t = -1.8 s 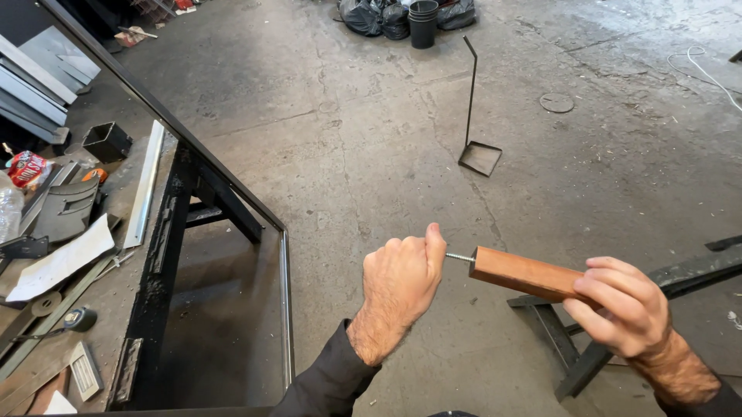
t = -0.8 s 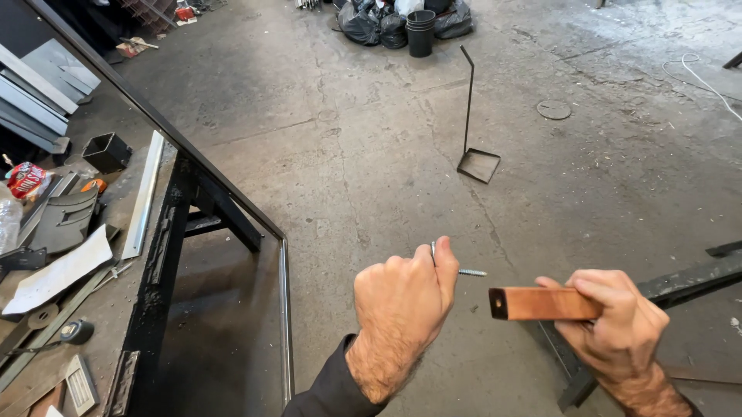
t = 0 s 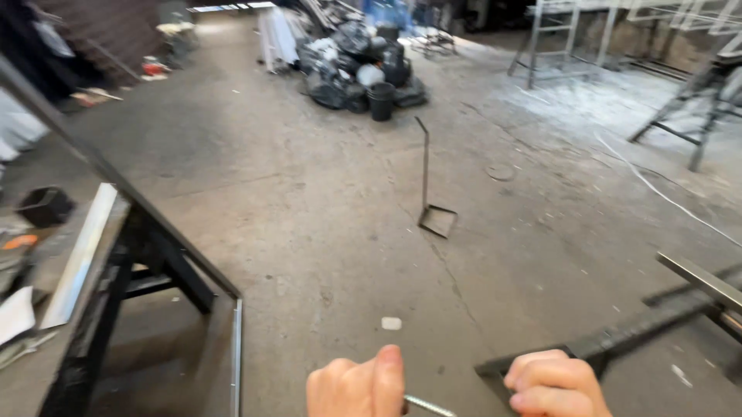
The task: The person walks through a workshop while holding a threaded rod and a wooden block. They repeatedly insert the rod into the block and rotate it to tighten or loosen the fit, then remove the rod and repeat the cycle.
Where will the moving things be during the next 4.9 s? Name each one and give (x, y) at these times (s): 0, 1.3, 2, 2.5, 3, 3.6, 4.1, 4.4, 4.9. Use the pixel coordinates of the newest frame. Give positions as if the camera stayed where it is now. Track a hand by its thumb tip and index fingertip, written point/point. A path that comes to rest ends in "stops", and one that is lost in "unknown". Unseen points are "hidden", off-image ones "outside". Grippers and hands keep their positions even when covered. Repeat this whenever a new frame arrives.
brown wooden block with black end: hidden (503, 369) (503, 365) (491, 367) (487, 354) (475, 360) (461, 343) (458, 345) (454, 349)
threaded metal rod with bent handle: (420, 403) (437, 379) (431, 359) (425, 355) (423, 345) (423, 349) (403, 327) stops
left hand: (395, 373)/(396, 352) (408, 346)/(397, 371) (399, 330)/(391, 359) (395, 324)/(386, 350) (392, 314)/(385, 340) (398, 317)/(385, 338) (376, 302)/(369, 329) (373, 303)/(366, 334) (378, 305)/(370, 339)
right hand: (521, 409)/(522, 401) (503, 363)/(510, 334) (513, 371)/(530, 360) (496, 381)/(479, 356) (487, 377)/(477, 364) (480, 361)/(461, 366) (459, 364)/(459, 323) (460, 360)/(451, 326) (461, 337)/(448, 339)

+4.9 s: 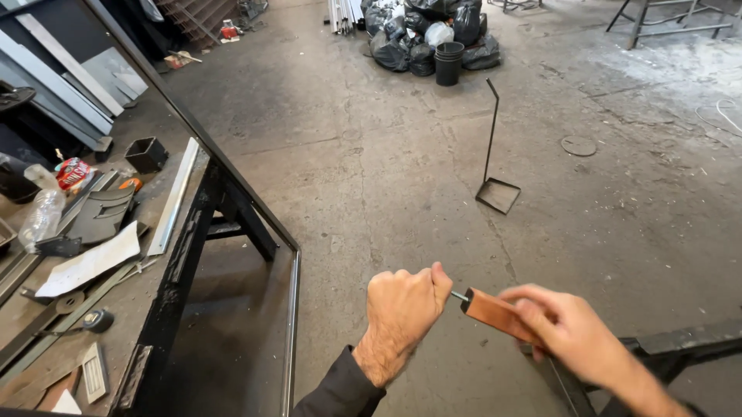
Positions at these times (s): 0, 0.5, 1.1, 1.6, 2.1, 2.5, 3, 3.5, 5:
brown wooden block with black end: (508, 320) (501, 318) (513, 328) (524, 340) (509, 333) (497, 311) (492, 314) (488, 311) (486, 320)
left hand: (433, 266)/(421, 298) (422, 263)/(409, 294) (433, 271)/(419, 304) (444, 275)/(432, 307) (444, 270)/(427, 302) (440, 264)/(424, 298) (439, 270)/(421, 303) (435, 269)/(421, 300) (447, 282)/(430, 309)
right hand: (517, 308)/(502, 309) (515, 311)/(499, 328) (513, 307)/(499, 352) (507, 305)/(492, 342) (507, 299)/(482, 347) (491, 323)/(510, 287) (476, 329)/(506, 299) (470, 329)/(497, 298) (490, 330)/(504, 321)

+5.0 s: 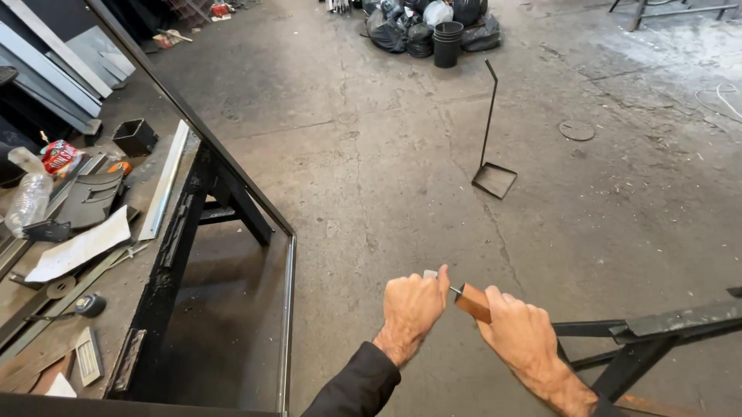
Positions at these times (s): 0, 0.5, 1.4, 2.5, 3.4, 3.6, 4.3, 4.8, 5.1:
brown wooden block with black end: (480, 306) (482, 299) (501, 296) (491, 310) (472, 293) (471, 292) (467, 285) stops
threaded metal rod with bent handle: (453, 290) (453, 284) (460, 262) (464, 332) (442, 307) (439, 302) (432, 299) (442, 298) (444, 294)
left hand: (441, 268)/(424, 294) (441, 262)/(424, 288) (418, 245)/(412, 220) (456, 341)/(484, 347) (455, 333)/(426, 320) (454, 329)/(424, 313) (460, 321)/(449, 324) (455, 308)/(442, 318) (446, 306)/(437, 307)
right hand: (484, 315)/(498, 307) (477, 317)/(494, 297) (507, 300)/(518, 298) (485, 258)/(496, 271) (483, 266)/(492, 275) (485, 276)/(491, 278) (472, 255)/(489, 268) (481, 265)/(489, 277) (486, 267)/(490, 276)

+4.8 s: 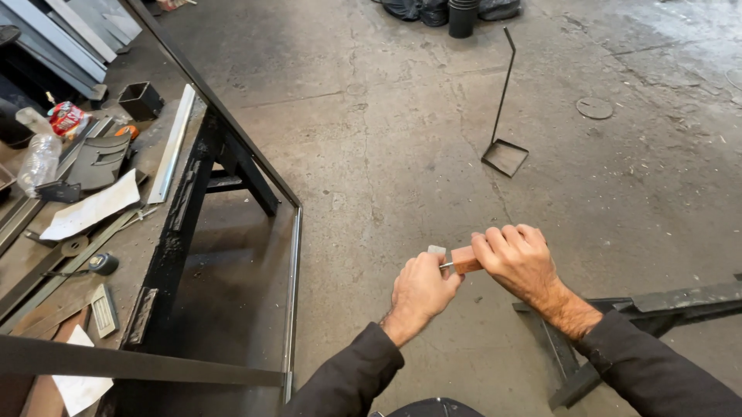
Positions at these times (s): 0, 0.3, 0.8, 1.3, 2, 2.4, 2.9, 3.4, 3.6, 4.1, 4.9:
brown wooden block with black end: (470, 258) (468, 258) (463, 261) (470, 313) (466, 285) (469, 321) (468, 289) (461, 292) (459, 315) (481, 320) (454, 353)
threaded metal rod with bent handle: (444, 265) (447, 262) hidden hidden hidden hidden (441, 281) (440, 284) (440, 285) (439, 288) (411, 303)
left hand: (457, 275)/(443, 285) (448, 273)/(439, 274) (424, 256)/(425, 258) (445, 274)/(436, 285) (438, 276)/(430, 283) (436, 284)/(435, 287) (441, 294)/(432, 294) (428, 277)/(425, 278) (428, 288)/(422, 293) (434, 291)/(424, 235) (409, 277)/(404, 316)
right hand: (485, 232)/(492, 245) (490, 236)/(494, 245) (478, 264)/(488, 270) (460, 326)/(478, 328) (480, 288)/(487, 292) (451, 330)/(463, 327) (484, 292)/(487, 290) (463, 305)/(477, 307) (450, 329)/(467, 333) (469, 332)/(484, 332) (452, 358)/(465, 375)

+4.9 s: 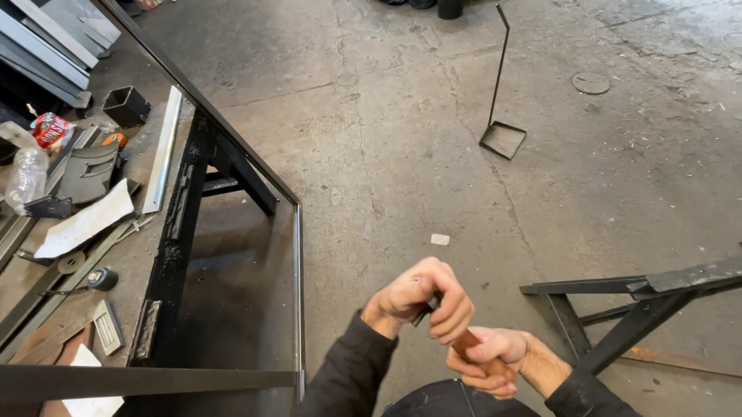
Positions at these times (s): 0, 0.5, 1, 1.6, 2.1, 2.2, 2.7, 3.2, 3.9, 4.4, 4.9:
brown wooden block with black end: (473, 349) (472, 351) (463, 290) (464, 312) (468, 319) (464, 314) (474, 309) (471, 289) (482, 303) (478, 313) (475, 285)
threaded metal rod with bent handle: (430, 306) (429, 317) (426, 279) (427, 285) (427, 286) (429, 286) (427, 289) (433, 285) (426, 289) (420, 287) (423, 281)
left hand: (428, 280)/(423, 319) (437, 251)/(424, 299) (404, 197)/(412, 247) (437, 201)/(421, 249) (441, 198)/(424, 247) (443, 200)/(425, 250) (431, 196)/(418, 246) (413, 195)/(418, 253) (394, 201)/(403, 252) (409, 202)/(402, 253) (392, 204)/(399, 254)
right hand: (472, 354)/(485, 370) (463, 366)/(482, 376) (454, 293)/(469, 285) (454, 334)/(462, 332) (459, 347)/(460, 344) (454, 344)/(462, 348) (460, 340)/(486, 325) (463, 291)/(470, 274) (478, 333)/(498, 327) (477, 355)/(497, 332) (475, 295)/(472, 271)

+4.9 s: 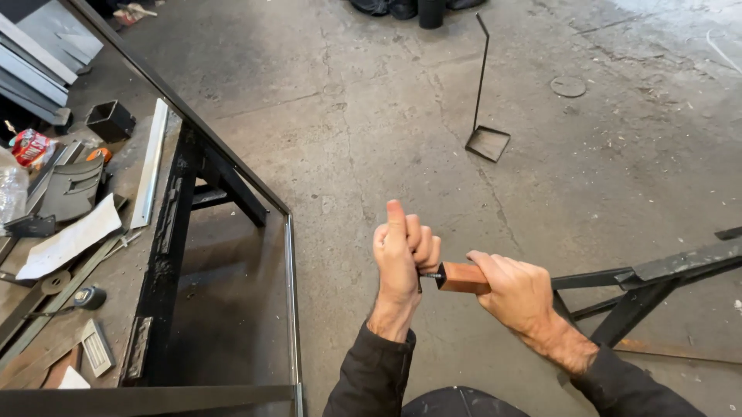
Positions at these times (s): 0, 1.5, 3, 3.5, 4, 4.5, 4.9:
brown wooden block with black end: (472, 279) (456, 321) (466, 314) (471, 303) (475, 293) (466, 292) (475, 286)
threaded metal rod with bent handle: (423, 275) (407, 284) (402, 284) (400, 283) (403, 277) (396, 271) (401, 270)
left hand: (389, 201)/(399, 250) (404, 203)/(394, 247) (380, 207)/(381, 255) (376, 214)/(380, 261) (366, 202)/(375, 245) (362, 199)/(370, 244) (361, 194)/(371, 239)
right hand: (473, 289)/(468, 266) (456, 353)/(466, 351) (472, 314)/(467, 338) (508, 282)/(472, 329) (492, 315)/(503, 278) (499, 289)/(479, 307) (489, 304)/(504, 280)

